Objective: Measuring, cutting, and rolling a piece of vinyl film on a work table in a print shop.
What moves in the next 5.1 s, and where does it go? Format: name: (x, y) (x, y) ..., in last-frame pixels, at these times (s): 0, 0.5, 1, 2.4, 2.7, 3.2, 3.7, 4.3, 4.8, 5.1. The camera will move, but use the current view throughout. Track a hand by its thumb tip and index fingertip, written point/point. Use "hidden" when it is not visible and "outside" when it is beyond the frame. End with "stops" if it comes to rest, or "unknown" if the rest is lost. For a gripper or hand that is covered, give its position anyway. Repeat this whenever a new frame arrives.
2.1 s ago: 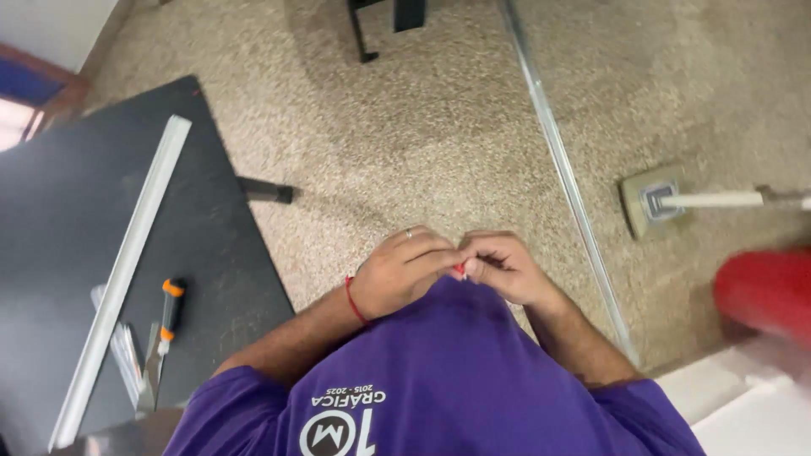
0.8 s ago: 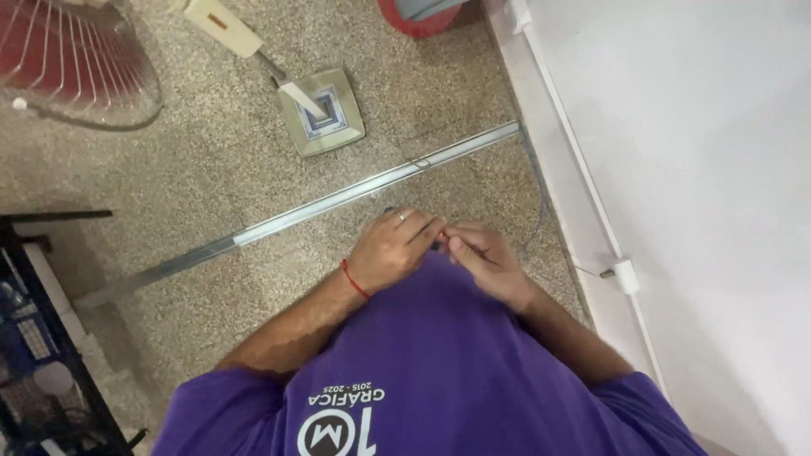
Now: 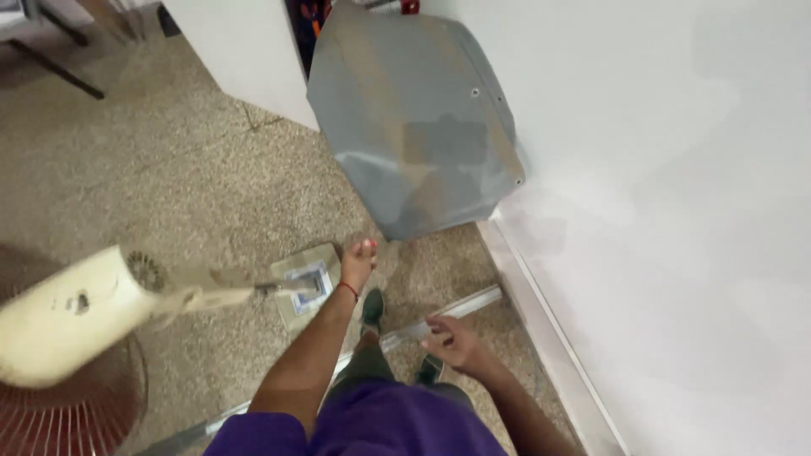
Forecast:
gray tarp cover: (416, 123) (403, 106) (399, 85) (413, 149) (413, 149) (413, 149) hidden hidden hidden hidden
small red scrap: (373, 243) (385, 209) (373, 166) hidden hidden hidden hidden hidden hidden hidden
left hand: (368, 238)/(377, 244) (384, 201)/(388, 207) (365, 162)/(377, 165) outside outside unknown
right hand: (425, 342)/(427, 319) (391, 277)/(407, 256) (430, 170)/(425, 165) (450, 409)/(460, 395) outside outside outside outside outside outside

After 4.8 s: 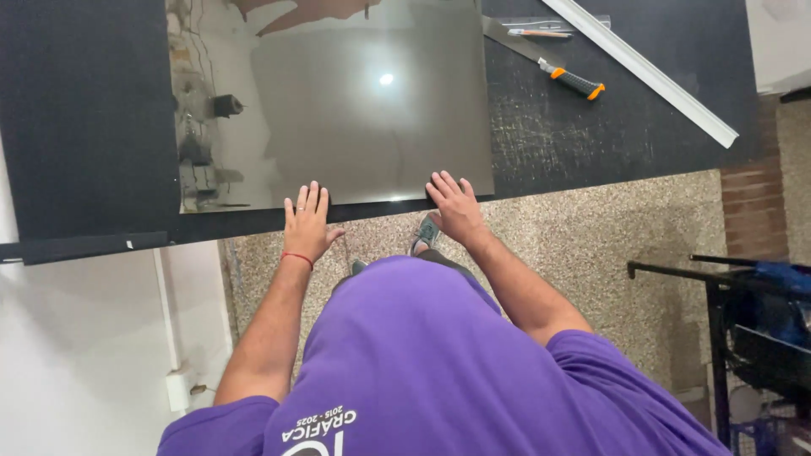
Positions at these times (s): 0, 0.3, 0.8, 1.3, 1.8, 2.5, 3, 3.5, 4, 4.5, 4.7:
tinted reflective vinyl sheet: (329, 101) (349, 88) (337, 85) (351, 87) stops
masking tape roll: hidden hidden hidden hidden outside outside outside (741, 324) (578, 381) (502, 317) (513, 254)
left hand: (342, 232)/(325, 191) (340, 218)/(347, 213) (338, 228)/(340, 213) (433, 214)/(442, 207) (632, 306)/(639, 300) outside outside (750, 332)/(743, 319) (554, 381)/(557, 367) (491, 343)/(492, 321) (460, 271)/(449, 268)
right hand: (431, 214)/(427, 184) (459, 201)/(455, 201) (457, 198)/(456, 189) (482, 264)/(488, 258) (611, 375)/(611, 371) outside outside (749, 344)/(741, 323) (598, 392)/(568, 382) (496, 320)/(488, 321) (465, 273)/(460, 270)

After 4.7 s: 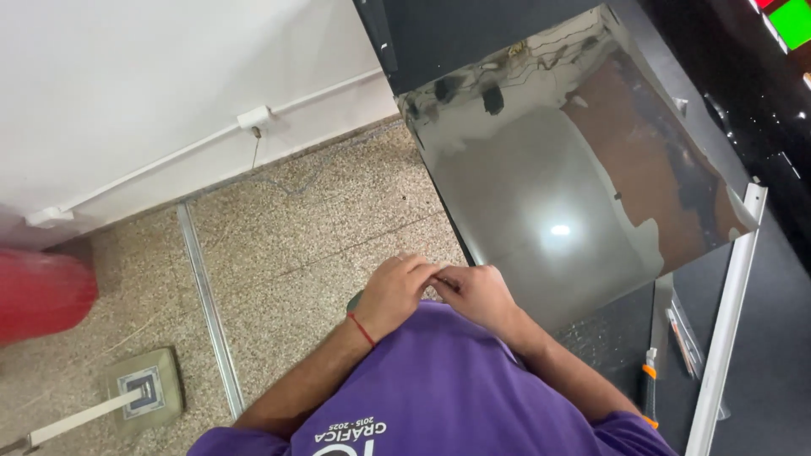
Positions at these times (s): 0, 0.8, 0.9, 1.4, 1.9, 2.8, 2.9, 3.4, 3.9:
masking tape roll: (463, 326) (594, 344) (582, 347) (583, 357) stops
orange ballpoint pen: (683, 342) (683, 342) (683, 342) (667, 327) (515, 133) outside stops
small piece of masking tape: hidden (489, 216) (509, 224) (471, 204) hidden hidden hidden hidden hidden
left hand: (435, 277)/(435, 267) (492, 213)/(492, 211) (510, 223)/(513, 221) (468, 206)/(473, 204) (341, 114)/(349, 111) outside outside outside outside
right hand: (433, 283)/(434, 280) (574, 337)/(584, 323) (590, 333)/(607, 325) (666, 321)/(664, 328) (515, 133)/(526, 117) outside stops

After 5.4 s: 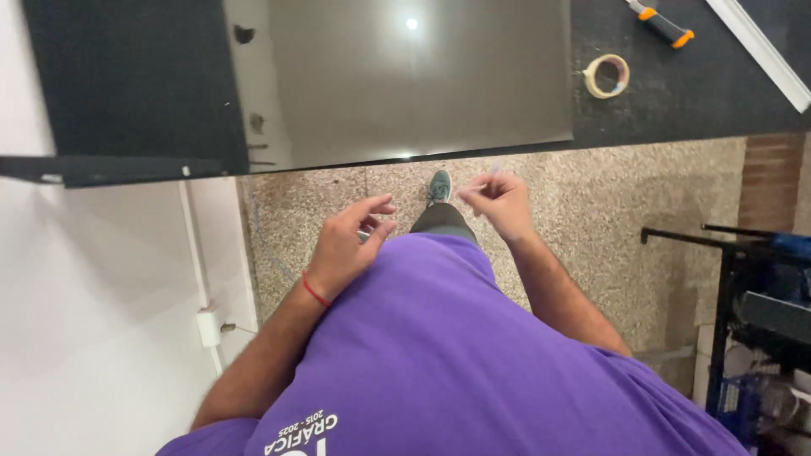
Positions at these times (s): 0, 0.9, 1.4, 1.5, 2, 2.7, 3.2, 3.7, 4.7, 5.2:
tinted reflective vinyl sheet: (399, 76) (399, 76) (404, 67) (404, 68) (402, 29) (392, 5) outside outside outside outside
orange ballpoint pen: (488, 181) (616, 161) (630, 105) (631, 116) stops
small piece of masking tape: (464, 193) (594, 160) (602, 148) stops
left hand: (393, 224)/(393, 197) (535, 141)/(539, 130) (405, 159)/(405, 142) (405, 151)/(400, 150) (403, 99)/(399, 100) (404, 96)/(411, 62) (403, 113)/(405, 95) (394, 95)/(404, 83) (397, 87)/(403, 79) (398, 72)/(403, 70)
right hand: (458, 195)/(467, 187) (615, 152)/(614, 165) (614, 120)/(626, 102) (587, 114)/(593, 100) (450, 123)/(438, 86) (434, 107)/(436, 89) (448, 97)/(434, 77) (441, 97)/(434, 84) (433, 87)/(428, 75) (433, 86)/(427, 74)

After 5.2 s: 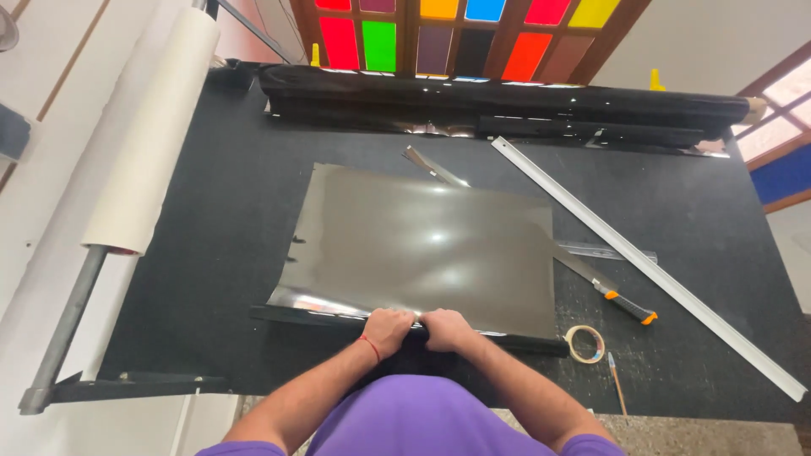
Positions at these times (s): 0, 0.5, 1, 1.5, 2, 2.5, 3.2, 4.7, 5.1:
tinted reflective vinyl sheet: (418, 260) (416, 262) (414, 265) (414, 270) (415, 276) (413, 278) (418, 285) (415, 295) (420, 300)

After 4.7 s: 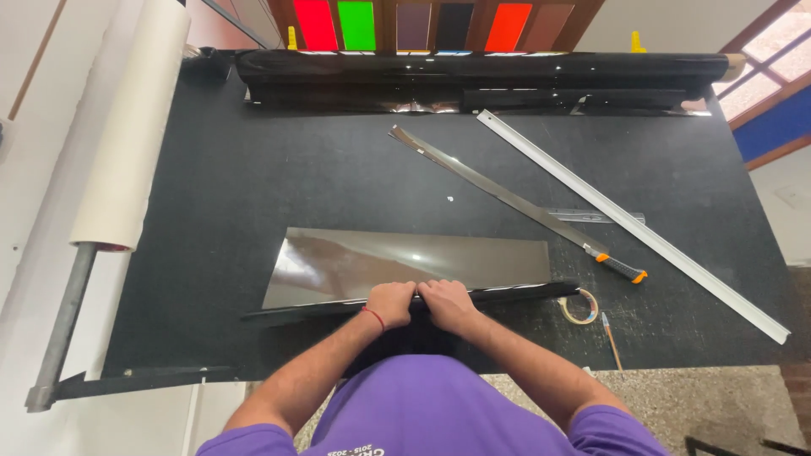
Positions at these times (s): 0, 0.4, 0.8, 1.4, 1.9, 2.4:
tinted reflective vinyl sheet: (412, 272) (416, 278) (419, 280) (422, 286) (419, 293) (423, 292)

